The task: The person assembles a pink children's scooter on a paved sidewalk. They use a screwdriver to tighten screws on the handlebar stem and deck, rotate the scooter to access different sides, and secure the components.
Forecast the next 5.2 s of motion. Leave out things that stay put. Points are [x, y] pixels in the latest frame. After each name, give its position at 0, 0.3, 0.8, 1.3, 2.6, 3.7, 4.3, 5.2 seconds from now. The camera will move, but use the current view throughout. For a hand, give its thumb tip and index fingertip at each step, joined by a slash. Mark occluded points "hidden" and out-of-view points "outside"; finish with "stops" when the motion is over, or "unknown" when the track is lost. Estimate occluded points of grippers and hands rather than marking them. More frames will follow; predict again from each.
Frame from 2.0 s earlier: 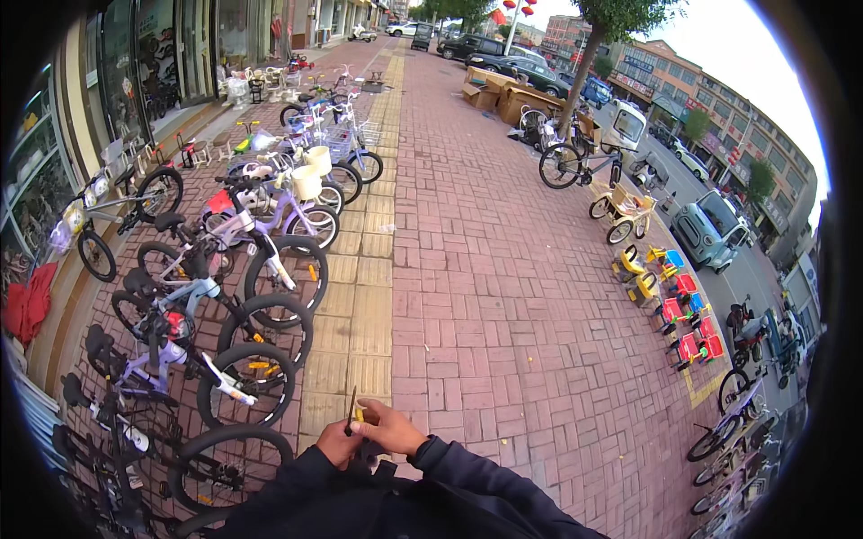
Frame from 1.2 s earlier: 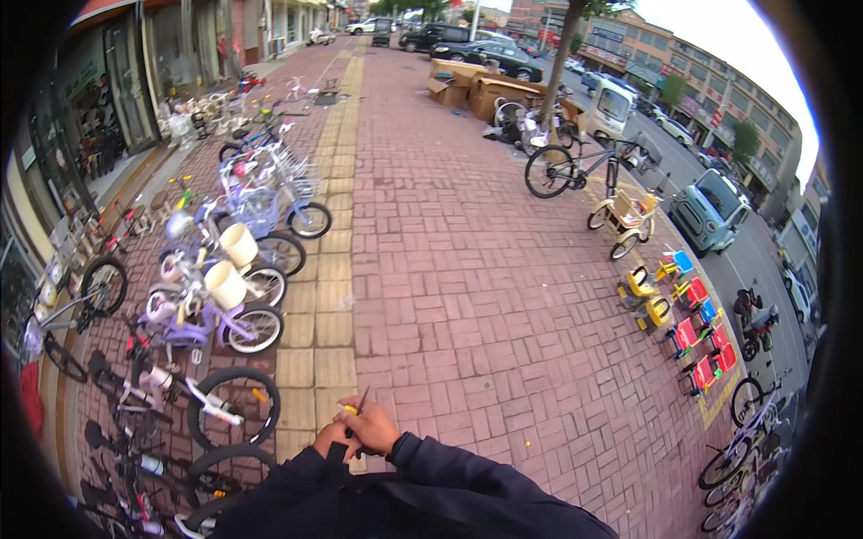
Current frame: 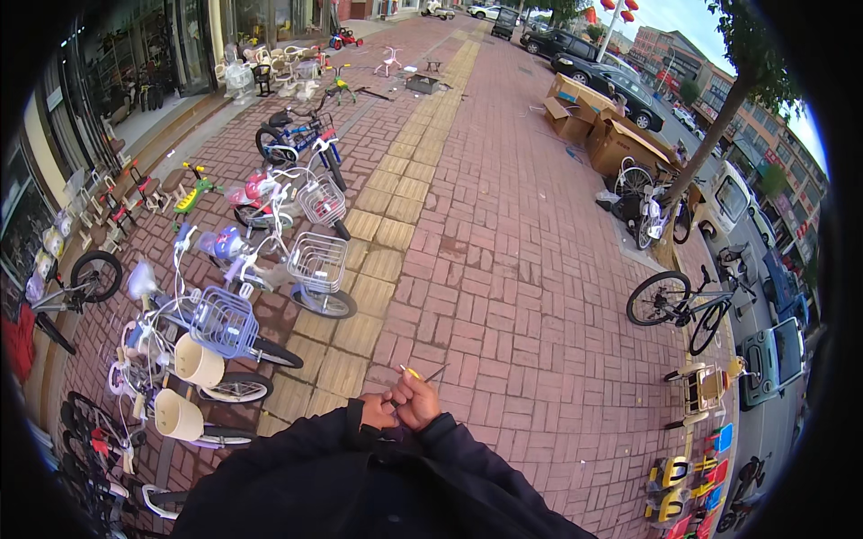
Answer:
screwdriver with black shaft: [425, 381] [452, 313] [445, 235] [406, 191] [402, 114] [414, 90] [398, 84] [377, 81]
purple cloth: [391, 419] [393, 364] [430, 264] [412, 202] [409, 119] [426, 95] [407, 86] [384, 82]
small yellow-handled tool: [413, 373] [453, 296] [439, 231] [406, 187] [403, 113] [416, 90] [399, 84] [377, 81]
left hand: [398, 424]/[396, 411] [394, 362]/[389, 358] [436, 252]/[435, 255] [407, 195]/[409, 194] [407, 114]/[406, 118] [419, 89]/[420, 93] [404, 84]/[403, 87] [382, 80]/[382, 83]
right hand: [408, 371]/[396, 368] [450, 292]/[438, 292] [432, 227]/[427, 231] [418, 186]/[410, 193] [445, 160]/[446, 165] [428, 92]/[426, 94] [408, 84]/[406, 86] [393, 84]/[394, 87]

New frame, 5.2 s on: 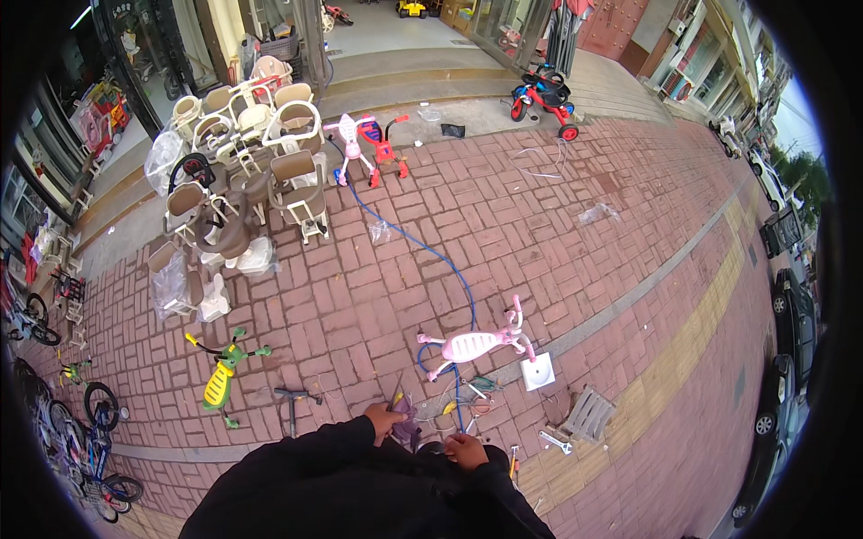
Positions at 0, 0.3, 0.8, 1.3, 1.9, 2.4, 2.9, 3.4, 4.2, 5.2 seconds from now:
pink children's scooter: [475, 345] [475, 345] [475, 345] [475, 345] [500, 347] [518, 359] [528, 366] [528, 366] [505, 355] [479, 426]
screwdriver with black shaft: [392, 402] [372, 400] [467, 459] [489, 454] [498, 397] [514, 383] [520, 374] [533, 376] [546, 388] [526, 364]
purple cloth: [405, 426] [395, 404] [491, 452] [506, 446] [503, 386] [515, 372] [548, 359] [539, 373] stops
small yellow-handled tool: [398, 398] [391, 381] [492, 425] [503, 427] [519, 367] [544, 382] [544, 376] [556, 386] [554, 375] [540, 362]
left hand: [407, 416]/[397, 420] [390, 398]/[387, 403] [481, 452]/[481, 455] [501, 444]/[501, 447] [508, 387]/[506, 387] [527, 374]/[521, 373] [530, 367]/[527, 366] [524, 373]/[528, 366] [521, 336]/[505, 332] [466, 464]/[452, 453]
right hand: [444, 437]/[441, 441] [504, 404]/[507, 404] [517, 384]/[523, 370] [519, 366]/[525, 359] [542, 363]/[541, 366] [546, 362]/[542, 357] [548, 354]/[543, 347] [545, 376]/[530, 367] [551, 391]/[551, 385] [530, 374]/[532, 366]

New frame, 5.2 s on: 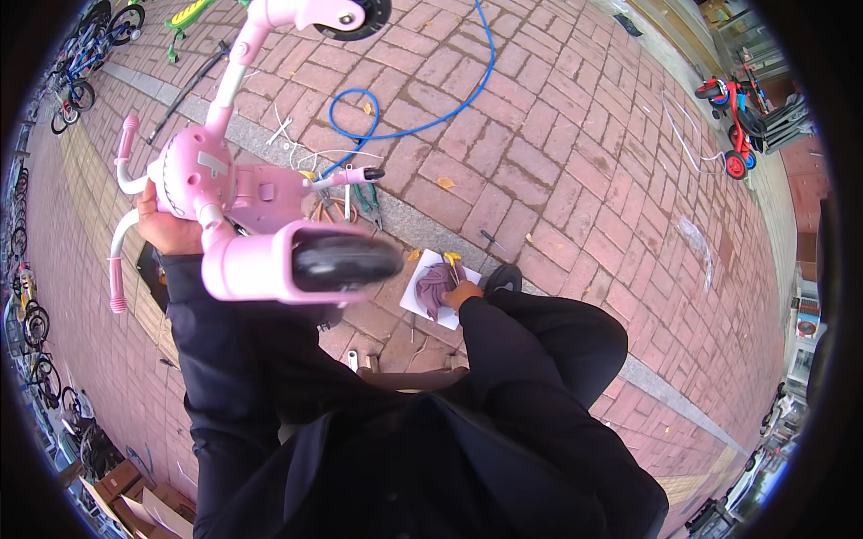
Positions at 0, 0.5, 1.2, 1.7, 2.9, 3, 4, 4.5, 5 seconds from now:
pink children's scooter: [243, 189] [242, 176] [292, 202] [338, 203] [220, 198] [221, 199] [236, 188] [236, 190] [240, 193]
screwdriver with black shaft: [453, 278] [455, 281] [396, 176] [417, 111] [326, 261] [326, 262] [273, 278] [288, 260] [307, 248]
left hand: [147, 183]/[165, 157] [155, 160]/[168, 149] [187, 180]/[220, 147] [244, 127]/[294, 110] [171, 207]/[219, 127] [172, 208]/[220, 126] [181, 195]/[234, 126] [183, 195]/[235, 128] [197, 189]/[247, 129]
right hand: [442, 294]/[458, 291] [448, 308]/[460, 284] [366, 205]/[362, 173] [452, 107]/[367, 97] [393, 297]/[352, 256] [392, 300]/[350, 261] [332, 323]/[305, 284] [329, 295]/[321, 251] [338, 282]/[340, 245]

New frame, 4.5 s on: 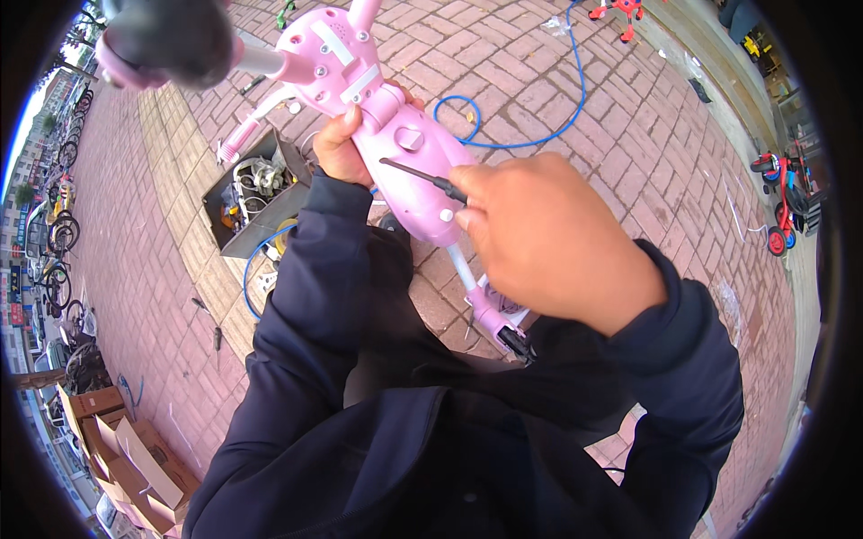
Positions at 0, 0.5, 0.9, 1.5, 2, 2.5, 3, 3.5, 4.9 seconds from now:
pink children's scooter: [396, 127] [399, 130] [407, 131] [406, 130] [407, 132] [412, 168] [453, 163] [468, 164] [464, 169]
screwdriver with black shaft: [446, 186] [453, 189] [450, 177] [465, 186] [456, 182] [442, 251] [503, 225] [524, 220] [512, 233]
left hand: [345, 113]/[398, 82] [357, 114]/[405, 87] [366, 107]/[410, 94] [367, 110]/[410, 93] [365, 113]/[414, 92] [360, 144]/[421, 118] [412, 124]/[469, 122] [444, 127]/[479, 123] [434, 138]/[469, 122]
right hand: [477, 221]/[475, 188] [474, 222]/[479, 195] [466, 204]/[468, 187] [488, 215]/[500, 206] [498, 224]/[488, 193] [477, 303]/[461, 279] [528, 273]/[538, 238] [542, 256]/[563, 230] [532, 276]/[533, 231]

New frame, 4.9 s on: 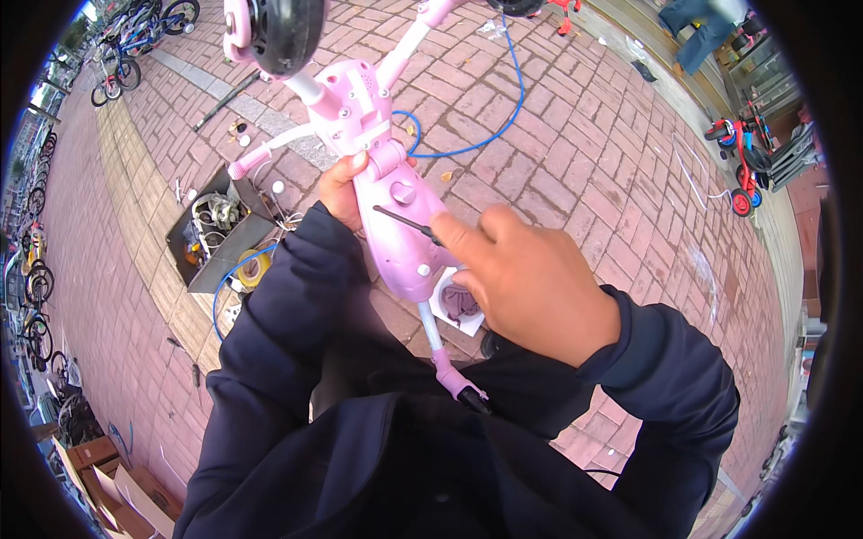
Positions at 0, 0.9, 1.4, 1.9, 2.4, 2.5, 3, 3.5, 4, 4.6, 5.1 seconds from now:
pink children's scooter: [392, 181] [347, 195] [318, 214] [329, 206] [332, 204] [332, 205] [310, 212] [264, 229] [264, 228] [275, 223] [246, 235]
screwdriver with black shaft: [433, 234] [492, 236] [417, 225] [430, 224] [440, 226] [425, 215] [479, 229] [432, 249] [400, 238] [425, 226] [461, 248]
left hand: [358, 155]/[394, 135] [290, 189]/[355, 144] [257, 215]/[322, 157] [271, 205]/[334, 154] [275, 203]/[338, 153] [277, 205]/[336, 154] [246, 214]/[309, 157] [206, 250]/[252, 178] [205, 247]/[252, 182] [218, 240]/[265, 174] [193, 259]/[228, 190]
right hand: [460, 273]/[452, 229] [514, 268]/[511, 227] [455, 278]/[454, 243] [447, 270]/[443, 229] [445, 269]/[443, 214] [460, 271]/[461, 224] [497, 266]/[494, 226] [463, 293]/[457, 251] [443, 285]/[433, 245] [435, 249]/[453, 246] [478, 276]/[494, 259]

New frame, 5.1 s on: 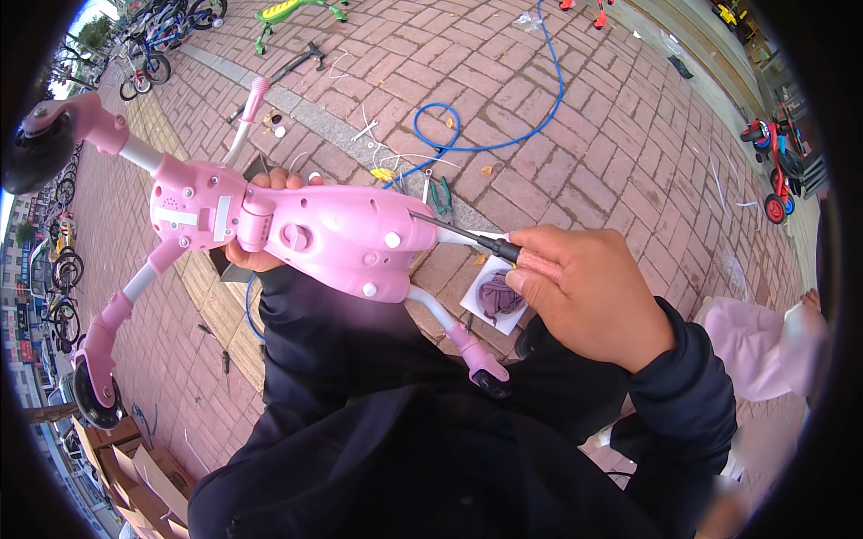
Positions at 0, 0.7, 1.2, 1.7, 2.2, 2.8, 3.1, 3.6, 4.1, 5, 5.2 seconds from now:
pink children's scooter: [280, 229] [287, 229] [283, 227] [293, 221] [308, 217] [311, 220] [315, 223] [309, 220] [288, 236] [319, 231] [316, 232]
screwdriver with black shaft: [502, 249] [462, 239] [473, 291] [446, 263] [458, 258] [448, 266] [462, 271] [486, 268] [482, 280] [478, 286] [513, 278]
left hand: [225, 252]/[263, 184] [233, 247]/[270, 181] [227, 245]/[265, 186] [238, 240]/[280, 176] [254, 239]/[294, 170] [256, 240]/[298, 172] [263, 245]/[300, 172] [257, 237]/[294, 173] [231, 251]/[270, 194] [266, 245]/[306, 187] [259, 243]/[304, 188]
right hand: [518, 279]/[534, 262] [465, 266]/[490, 266] [494, 319]/[514, 311] [458, 294]/[449, 260] [465, 289]/[456, 248] [475, 303]/[472, 265] [470, 297]/[468, 260] [502, 286]/[510, 279] [496, 302]/[506, 288] [485, 299]/[499, 297] [526, 301]/[532, 284]

